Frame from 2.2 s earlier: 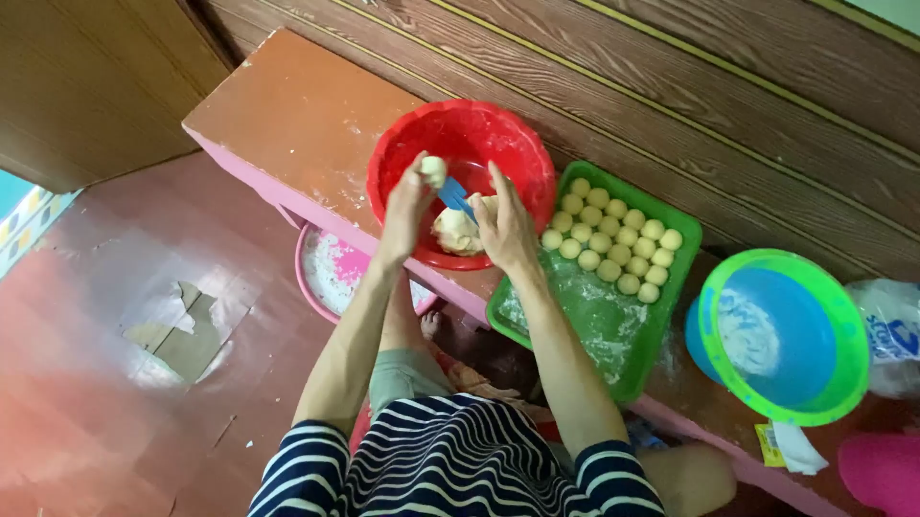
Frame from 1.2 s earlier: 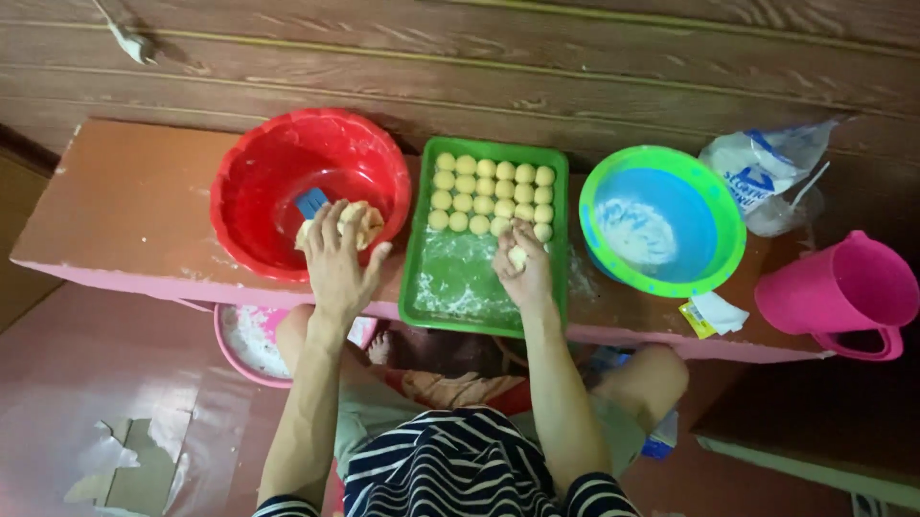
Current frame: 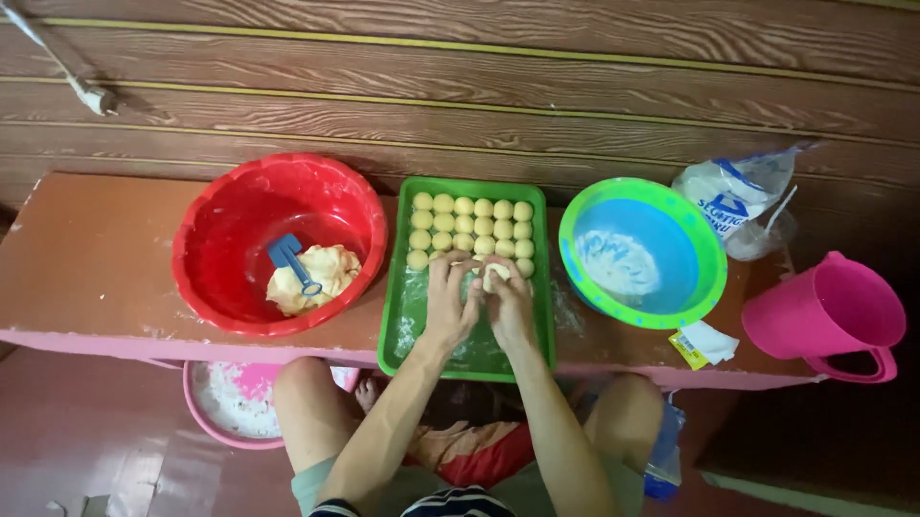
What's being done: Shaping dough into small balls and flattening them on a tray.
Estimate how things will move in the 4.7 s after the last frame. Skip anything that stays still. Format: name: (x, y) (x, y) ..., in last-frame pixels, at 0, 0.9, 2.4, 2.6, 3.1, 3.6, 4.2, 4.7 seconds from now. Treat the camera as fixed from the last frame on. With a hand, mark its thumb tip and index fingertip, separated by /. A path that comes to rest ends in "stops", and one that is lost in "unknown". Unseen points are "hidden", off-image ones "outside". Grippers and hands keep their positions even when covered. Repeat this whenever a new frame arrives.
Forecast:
small piece of dough: (494, 276) (495, 262) hidden (485, 306) (493, 317) (500, 328) (499, 319) (498, 312)
left hand: (477, 280)/(481, 263) (467, 268)/(464, 251) (408, 288)/(432, 315) (456, 342)/(475, 280) (448, 314)/(460, 307) (438, 312)/(455, 314) stops
right hand: (487, 272)/(488, 256) (504, 240)/(501, 228) (453, 315)/(461, 281) (473, 307)/(473, 286) (533, 287)/(502, 318) (492, 314)/(516, 281) (536, 293)/(508, 291) (513, 291)/(500, 290)

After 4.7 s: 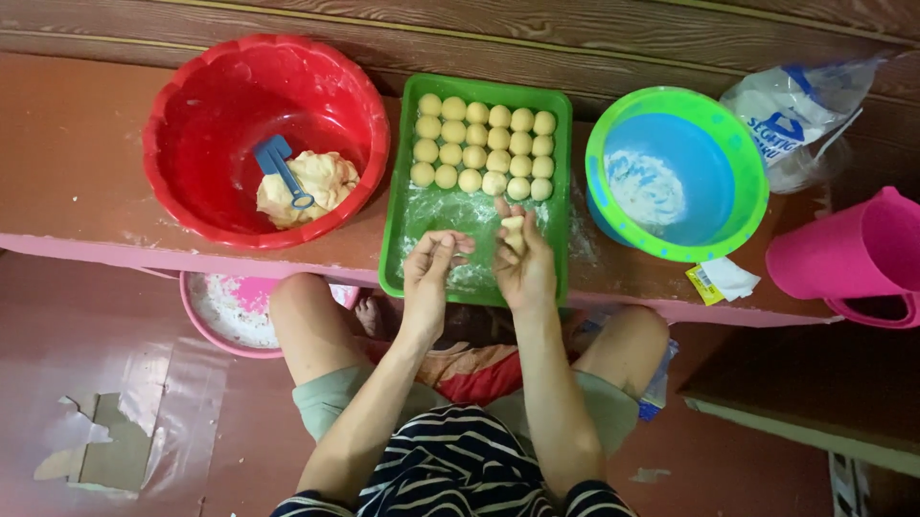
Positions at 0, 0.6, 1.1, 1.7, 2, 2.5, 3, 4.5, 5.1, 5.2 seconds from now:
small piece of dough: (513, 234) (521, 263) (521, 242) (500, 230) (510, 238) hidden hidden (466, 226) hidden hidden
left hand: (448, 235)/(465, 240) (451, 234)/(469, 241) (453, 239)/(470, 243) (451, 240)/(467, 243) (450, 240)/(466, 242) (459, 242)/(474, 246) (470, 227)/(487, 225) (494, 251)/(493, 224) (462, 249)/(455, 296) (478, 243)/(488, 283)
right hand: (531, 212)/(517, 211) (555, 212)/(535, 252) (548, 209)/(515, 227) (516, 212)/(502, 205) (513, 226)/(506, 214) (563, 224)/(541, 265) (531, 250)/(519, 191) (527, 229)/(496, 237) (529, 230)/(515, 212) (537, 217)/(516, 183)

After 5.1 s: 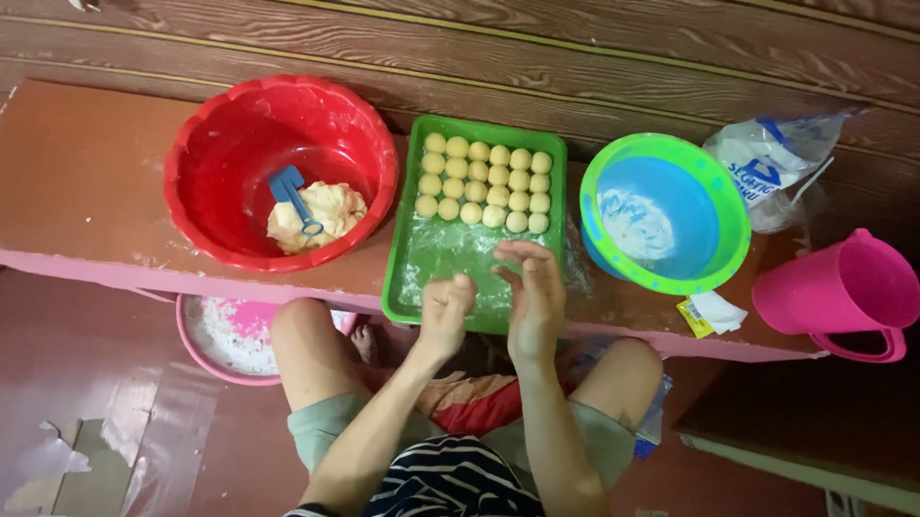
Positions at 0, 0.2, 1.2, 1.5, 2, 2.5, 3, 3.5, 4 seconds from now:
small piece of dough: hidden hidden hidden hidden (478, 319) (466, 324) (495, 310) (506, 307) (521, 301)
left hand: (464, 277)/(456, 322) (481, 271)/(489, 309) (460, 278)/(486, 209) (485, 255)/(481, 176) (466, 229)/(470, 171) (455, 237)/(476, 182) (487, 255)/(510, 181) (478, 283)/(528, 200) (506, 328)/(518, 229)
right hand: (529, 259)/(516, 242) (537, 247)/(517, 216) (527, 267)/(521, 210) (513, 274)/(512, 213) (506, 289)/(516, 223) (489, 326)/(498, 250) (532, 293)/(532, 221) (527, 287)/(542, 226) (580, 252)/(569, 190)

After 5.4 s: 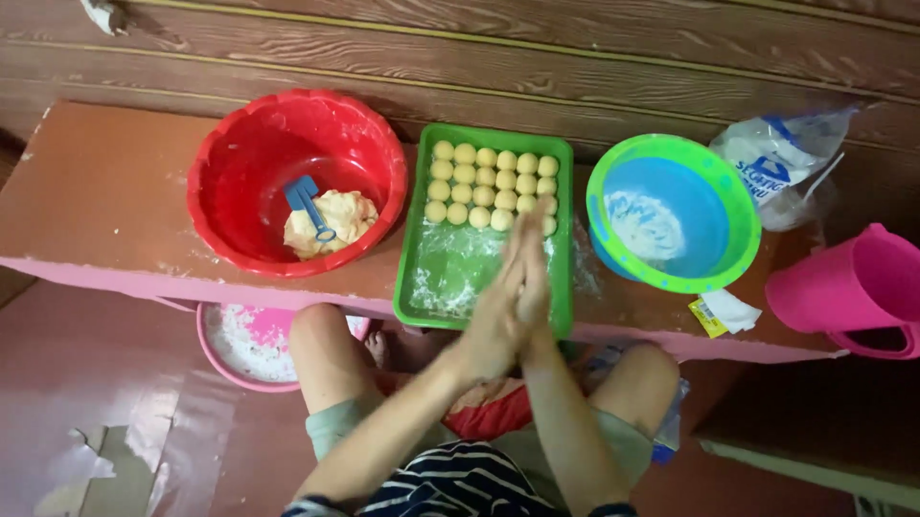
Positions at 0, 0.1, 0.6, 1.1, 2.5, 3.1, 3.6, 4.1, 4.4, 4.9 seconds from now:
small piece of dough: hidden hidden (523, 295) (495, 303) (472, 296) (517, 294) (488, 291) hidden hidden hidden
left hand: (515, 321)/(533, 225) (527, 366)/(521, 240) (506, 335)/(523, 210) (472, 324)/(519, 222) (431, 260)/(482, 197) (449, 287)/(507, 187) (455, 266)/(501, 209) (467, 267)/(499, 204) (459, 249)/(498, 227) (465, 256)/(496, 213)
right hand: (542, 256)/(547, 216) (548, 218)/(565, 173) (574, 229)/(559, 190) (540, 286)/(520, 217) (493, 306)/(496, 227) (581, 255)/(545, 205) (533, 269)/(523, 225) (508, 282)/(509, 240) (516, 290)/(519, 235) (495, 315)/(510, 245)

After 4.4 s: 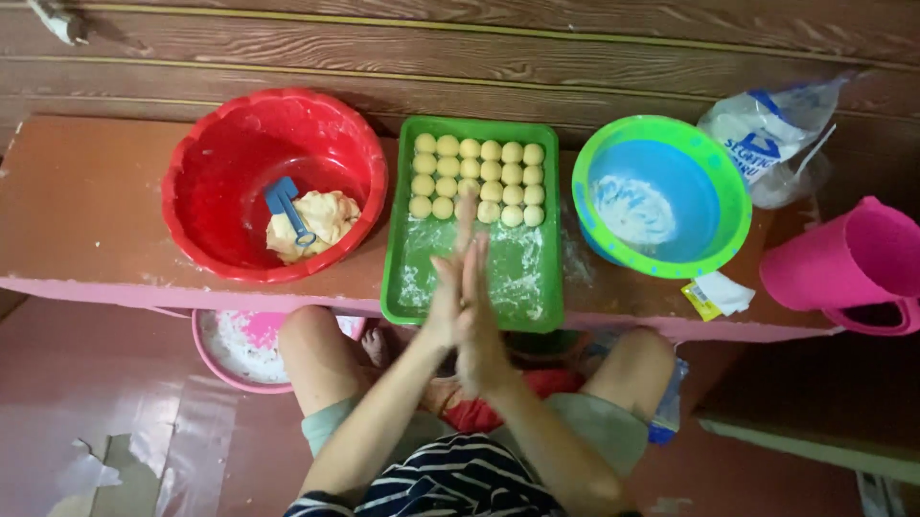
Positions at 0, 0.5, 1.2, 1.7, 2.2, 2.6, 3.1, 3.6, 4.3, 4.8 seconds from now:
small piece of dough: hidden hidden (469, 274) (469, 297) (472, 287) (470, 281) (475, 282) (460, 279) (458, 289) (456, 280)
left hand: (439, 254)/(482, 226) (444, 262)/(477, 214) (483, 271)/(484, 256) (472, 260)/(506, 284) (465, 257)/(511, 281) (464, 254)/(501, 304) (460, 254)/(505, 265) (455, 246)/(494, 254) (454, 251)/(488, 267) (430, 233)/(474, 248)
right hand: (499, 293)/(502, 235) (477, 320)/(491, 246) (467, 299)/(461, 299) (465, 301)/(453, 320) (470, 297)/(454, 316) (473, 283)/(453, 311) (472, 284)/(464, 320) (457, 284)/(441, 290) (454, 303)/(440, 300) (461, 293)/(452, 315)

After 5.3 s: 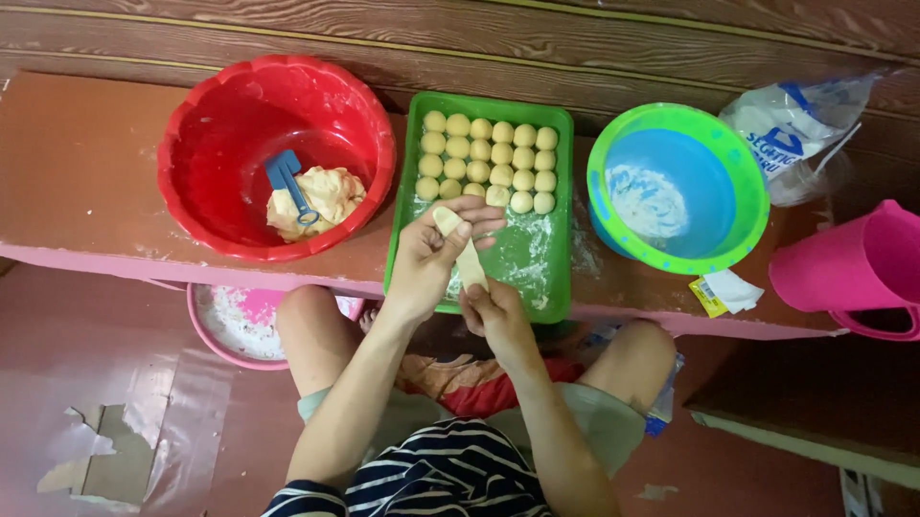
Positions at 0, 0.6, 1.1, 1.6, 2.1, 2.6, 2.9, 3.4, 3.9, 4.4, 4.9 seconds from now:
small piece of dough: (463, 251) (456, 256) (452, 256) (440, 258) (447, 282) (454, 268) (458, 273) (477, 267) (456, 270) (466, 299) (461, 279)
left hand: (468, 221)/(481, 197) (446, 203)/(471, 202) (419, 188)/(452, 182) (403, 182)/(448, 188) (432, 203)/(467, 205) (443, 230)/(482, 231) (448, 238)/(489, 240) (473, 250)/(497, 263) (444, 242)/(472, 257) (424, 235)/(443, 260) (473, 254)/(507, 244)
right hand: (467, 280)/(457, 303) (457, 300)/(443, 295) (461, 301)/(455, 329) (457, 307)/(455, 340) (450, 360)/(440, 349) (464, 282)/(450, 282) (464, 278)/(475, 278) (476, 274)/(488, 272) (461, 287)/(482, 273) (447, 311)/(461, 303) (460, 291)/(460, 329)

